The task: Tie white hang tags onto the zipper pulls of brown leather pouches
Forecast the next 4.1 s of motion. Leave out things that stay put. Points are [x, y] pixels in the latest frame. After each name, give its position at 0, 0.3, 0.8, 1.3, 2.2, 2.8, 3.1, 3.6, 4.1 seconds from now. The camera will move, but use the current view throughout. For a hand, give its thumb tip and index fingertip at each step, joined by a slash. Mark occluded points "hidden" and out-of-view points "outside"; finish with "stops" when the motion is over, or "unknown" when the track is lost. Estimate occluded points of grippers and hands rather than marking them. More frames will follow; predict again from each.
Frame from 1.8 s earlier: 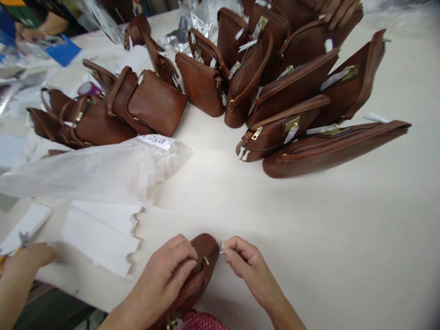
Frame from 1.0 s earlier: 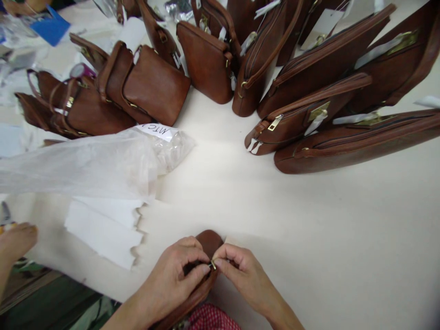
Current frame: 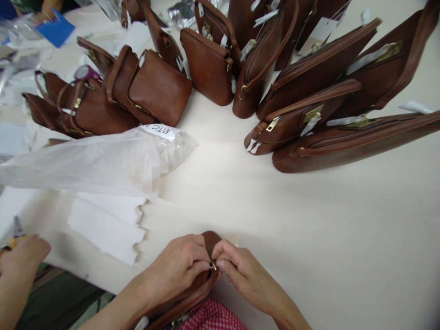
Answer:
brown leather pouch: [192, 284] [191, 290] [190, 296] [187, 287] [187, 302] [177, 293] [171, 291] stops
left hand: [206, 260]/[208, 280] [210, 268]/[208, 281] [207, 263]/[213, 271] [222, 300]/[221, 301] outside [237, 316]/[232, 321] [232, 313]/[231, 328] [229, 309]/[232, 324] [232, 308]/[231, 324]
right hand: [218, 261]/[217, 269] [217, 267]/[214, 276] [216, 266]/[217, 279] [242, 294]/[232, 270] outside/[228, 302] [247, 322]/[242, 313] outside/[243, 318] outside/[241, 317] [245, 326]/[240, 316]

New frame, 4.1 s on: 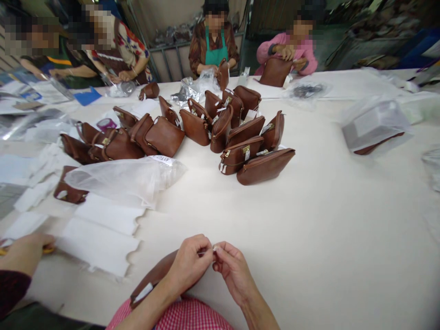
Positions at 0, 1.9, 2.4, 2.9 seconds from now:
brown leather pouch: [162, 278] [181, 158] stops
translucent plastic bag: [129, 181] [129, 181] [129, 181] [131, 190]
left hand: [211, 251]/[210, 262] [168, 163]/[166, 156] [121, 188]/[110, 180] [103, 203]/[110, 190]

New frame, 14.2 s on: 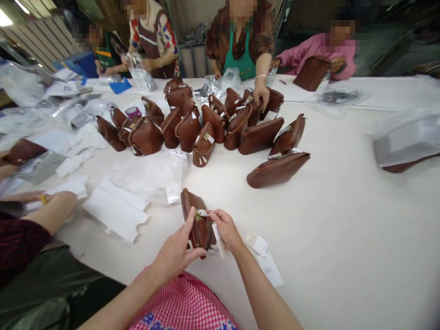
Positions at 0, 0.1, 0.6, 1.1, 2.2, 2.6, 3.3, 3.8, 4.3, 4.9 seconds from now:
brown leather pouch: [198, 223] [201, 223] [205, 222] [207, 226] [216, 219] [218, 218] [212, 221] [211, 221] [216, 221] [206, 229]
white hang tag with string: [219, 239] [223, 239] [254, 279] [245, 281] [245, 275] [244, 276] [239, 275] [234, 275] [231, 272] [235, 269]
left hand: [202, 251]/[196, 211] [199, 252]/[207, 218] [203, 228]/[206, 223] [219, 244]/[225, 235] [228, 235]/[232, 236] [231, 231]/[235, 237] [219, 231]/[228, 237] [220, 233]/[228, 238] [221, 218]/[232, 217] [217, 231]/[222, 243]
right hand: [210, 211]/[208, 215] [215, 212]/[212, 216] [249, 240]/[244, 247] [244, 242]/[238, 248] [241, 243]/[237, 247] [240, 242]/[236, 247] [235, 241]/[232, 244] [229, 241]/[226, 243] [228, 240]/[223, 242] [234, 233]/[223, 239]

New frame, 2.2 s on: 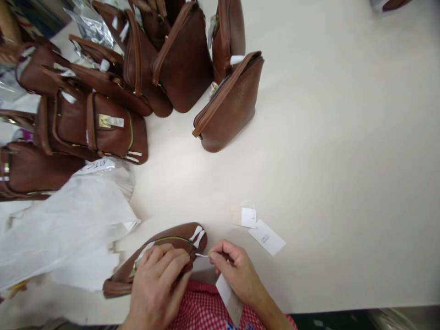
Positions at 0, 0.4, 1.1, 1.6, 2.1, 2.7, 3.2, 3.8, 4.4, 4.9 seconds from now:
brown leather pouch: [158, 258] [159, 257] [159, 256] [159, 257] [161, 260] [156, 274] [152, 281] [149, 276] [148, 280] [145, 285]
white hang tag with string: [230, 298] [228, 301] [222, 303] [217, 304] [213, 302] [212, 304] [220, 319] [227, 324] [232, 325] [218, 276]
left hand: [185, 267]/[191, 265] [184, 264]/[195, 266] [174, 265]/[189, 267] [177, 267]/[189, 267] [161, 256]/[180, 240] [168, 271]/[179, 288] [174, 286]/[179, 294] [176, 315]/[186, 309] [189, 280]/[191, 287] [180, 272]/[180, 280]
right hand: [212, 256]/[210, 264] [210, 257]/[208, 265] [203, 260]/[200, 267] [196, 264]/[193, 268] [194, 263]/[189, 269] [193, 258]/[187, 266] [195, 278]/[192, 276] [206, 278]/[214, 273] [216, 266]/[206, 262] [227, 268]/[218, 252]

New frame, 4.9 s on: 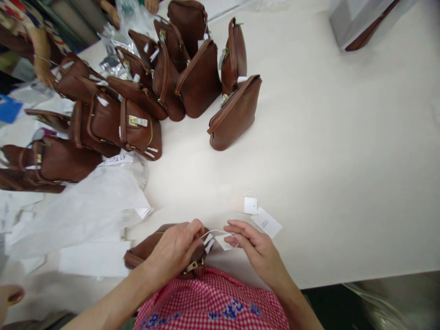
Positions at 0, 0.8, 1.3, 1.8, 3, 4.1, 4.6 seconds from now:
white hang tag with string: [228, 241] [225, 233] [216, 230] hidden [234, 243] [224, 239] [224, 238]
left hand: [198, 238]/[198, 242] [202, 242]/[200, 247] [195, 222]/[198, 221] [198, 223]/[204, 217] [201, 266]/[204, 271] [194, 257]/[203, 261] [193, 257]/[204, 260]
right hand: [236, 232]/[228, 224] [248, 231]/[242, 228] [217, 224]/[211, 225] [216, 219]/[217, 223] [214, 261]/[212, 270] [204, 258]/[200, 264] [206, 257]/[200, 260]

